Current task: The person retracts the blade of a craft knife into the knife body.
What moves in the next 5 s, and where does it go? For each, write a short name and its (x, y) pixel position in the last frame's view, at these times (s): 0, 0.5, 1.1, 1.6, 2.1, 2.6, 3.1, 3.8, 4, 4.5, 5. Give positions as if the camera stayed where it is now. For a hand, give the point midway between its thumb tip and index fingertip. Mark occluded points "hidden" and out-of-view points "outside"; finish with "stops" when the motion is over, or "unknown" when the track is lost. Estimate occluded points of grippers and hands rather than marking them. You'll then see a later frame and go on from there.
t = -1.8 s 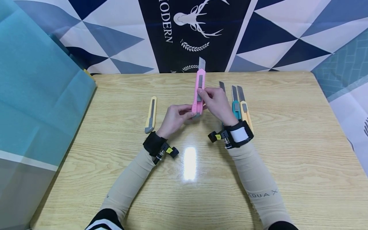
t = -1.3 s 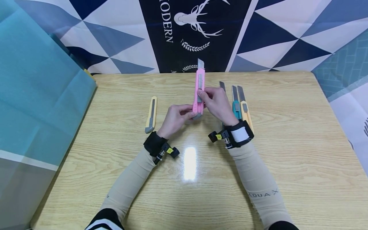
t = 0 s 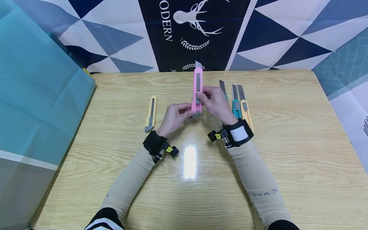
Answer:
pink craft knife: (197, 91) (196, 92) (196, 92) (196, 91) (195, 91) (195, 91) (194, 91) (193, 95) (188, 100) (180, 109) (170, 113)
left hand: (202, 109) (201, 109) (201, 109) (200, 109) (200, 109) (199, 108) (200, 110) (195, 105) (192, 101) (185, 103) (175, 106)
right hand: (202, 94) (201, 95) (200, 95) (200, 96) (199, 96) (198, 96) (198, 98) (201, 93) (196, 97) (189, 104) (191, 103)

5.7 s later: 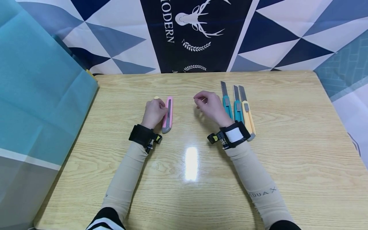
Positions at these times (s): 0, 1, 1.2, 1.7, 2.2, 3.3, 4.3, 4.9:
teal craft knife: (228, 108) (228, 108) (228, 108) (226, 109) (222, 109) (208, 106) (211, 99) (211, 101)
left hand: (171, 108) (172, 108) (171, 105) (180, 101) (194, 109) (209, 120) stops
right hand: (201, 99) (220, 88) (233, 85) (231, 97) (230, 104) (212, 97) (215, 87) (215, 88)

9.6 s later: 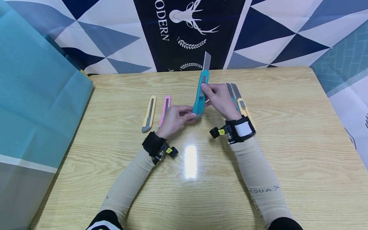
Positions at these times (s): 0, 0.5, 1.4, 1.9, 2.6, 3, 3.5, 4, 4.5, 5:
right hand: (206, 89) (206, 89) (205, 89) (204, 91) (204, 92) (204, 92) (203, 93) (203, 94) stops

